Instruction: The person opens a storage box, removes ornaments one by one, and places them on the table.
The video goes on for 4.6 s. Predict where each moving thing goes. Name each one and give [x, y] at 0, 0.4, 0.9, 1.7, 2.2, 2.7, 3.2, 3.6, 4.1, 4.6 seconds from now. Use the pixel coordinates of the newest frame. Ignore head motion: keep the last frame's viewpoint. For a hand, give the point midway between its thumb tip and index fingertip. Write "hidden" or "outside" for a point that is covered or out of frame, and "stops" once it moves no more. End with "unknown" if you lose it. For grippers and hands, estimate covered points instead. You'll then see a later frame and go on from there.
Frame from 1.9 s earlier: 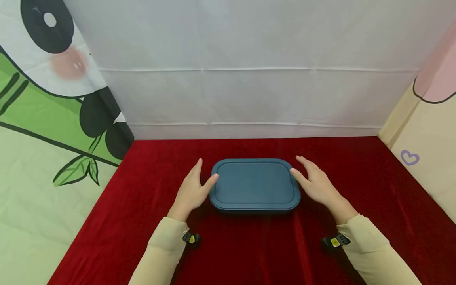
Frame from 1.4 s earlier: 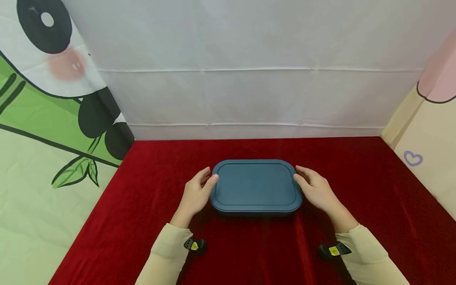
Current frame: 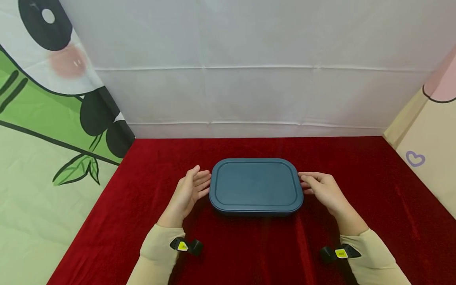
blue plastic box lid: [256, 184] [257, 183] [258, 183] [256, 182] [255, 182] [248, 181] [240, 183] [229, 184] [217, 183] [208, 183]
left hand: [199, 168] [200, 168] [201, 167] [199, 167] [198, 167] [192, 166] [183, 168] [172, 169] [161, 167] [151, 168]
right hand: [293, 174] [294, 174] [294, 173] [292, 173] [293, 172] [286, 172] [277, 174] [267, 174] [254, 174] [244, 172]

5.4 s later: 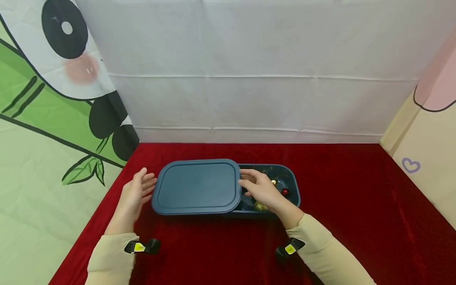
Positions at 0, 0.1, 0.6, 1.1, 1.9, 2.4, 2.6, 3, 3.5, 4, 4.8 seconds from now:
blue plastic box lid: [197, 186] [196, 185] [190, 185] [181, 188] [168, 186] [159, 188] [158, 188] [156, 191] [159, 192] stops
left hand: [145, 169] [143, 170] [136, 170] [129, 171] [118, 172] [113, 173] [112, 174] [111, 178] [115, 179] stops
right hand: [233, 175] [231, 175] [225, 174] [217, 176] [201, 177] [192, 176] [189, 176] [183, 181] [181, 184] unknown

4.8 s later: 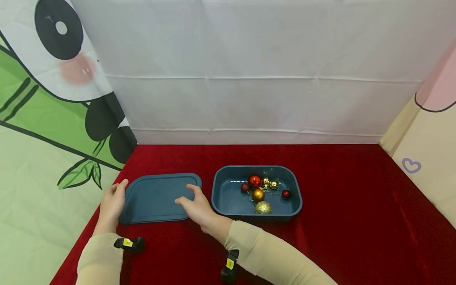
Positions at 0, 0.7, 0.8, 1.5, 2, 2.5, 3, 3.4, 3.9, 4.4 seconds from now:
left hand: [115, 181] [129, 174] [132, 174] [156, 174] [175, 175] [193, 176] [204, 178] [209, 181] stops
right hand: [176, 191] [172, 192] [174, 192] [190, 195] [210, 191] [227, 190] [239, 195] [247, 199] [250, 204] [251, 208]

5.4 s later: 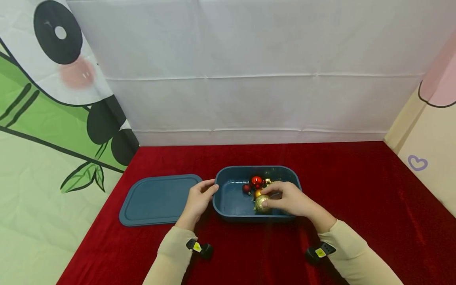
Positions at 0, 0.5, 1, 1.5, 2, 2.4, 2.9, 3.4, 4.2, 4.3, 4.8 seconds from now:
large gold glitter ball ornament: [263, 204] [269, 196] [279, 191] [291, 184] [302, 179] [311, 175] [319, 173] [325, 173] [330, 178] stops
right hand: [254, 199] [261, 192] [273, 186] [285, 180] [298, 174] [307, 170] [315, 168] [321, 167] [328, 172] stops

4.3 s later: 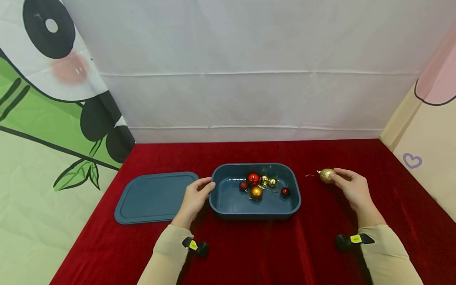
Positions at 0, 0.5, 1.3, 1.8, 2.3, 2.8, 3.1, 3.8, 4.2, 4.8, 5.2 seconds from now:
right hand: [325, 171] [325, 173] [327, 171] [329, 164] [313, 162] [293, 166] [282, 168] [268, 170] [263, 174] [258, 180] [257, 183]

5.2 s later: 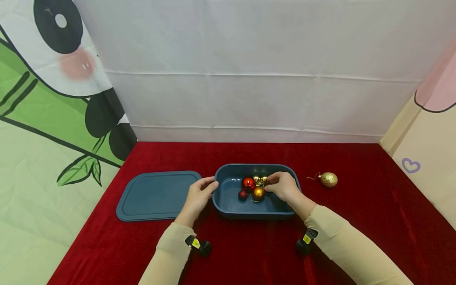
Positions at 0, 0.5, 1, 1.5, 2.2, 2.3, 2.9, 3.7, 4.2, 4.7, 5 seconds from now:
small dark red ball ornament: hidden hidden [268, 179] [269, 176] [275, 177] [276, 178] [287, 175] [306, 168] [321, 163] [334, 161] [340, 162]
right hand: [260, 184] [260, 184] [260, 178] [260, 174] [267, 175] [268, 176] [280, 174] [299, 166] [315, 162] [326, 161] [331, 162]

